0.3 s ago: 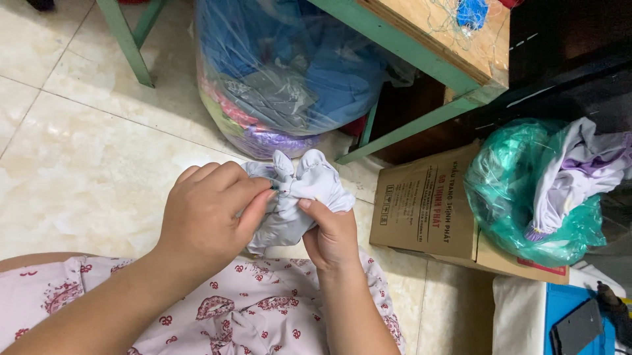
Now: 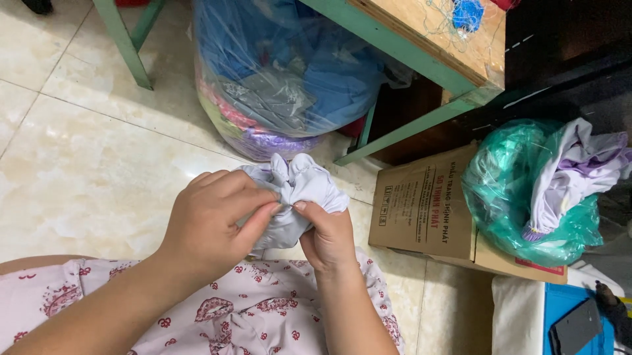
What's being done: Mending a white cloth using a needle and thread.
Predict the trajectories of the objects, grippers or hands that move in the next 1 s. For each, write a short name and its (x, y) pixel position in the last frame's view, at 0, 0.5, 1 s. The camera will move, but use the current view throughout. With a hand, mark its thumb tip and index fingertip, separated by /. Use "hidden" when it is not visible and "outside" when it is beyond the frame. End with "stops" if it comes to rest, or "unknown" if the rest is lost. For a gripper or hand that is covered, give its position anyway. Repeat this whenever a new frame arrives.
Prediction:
left hand: (273, 205)/(276, 201) (283, 209)/(283, 205) (287, 218)/(296, 218)
right hand: (293, 203)/(299, 171) (296, 197)/(293, 167) (286, 196)/(284, 175)

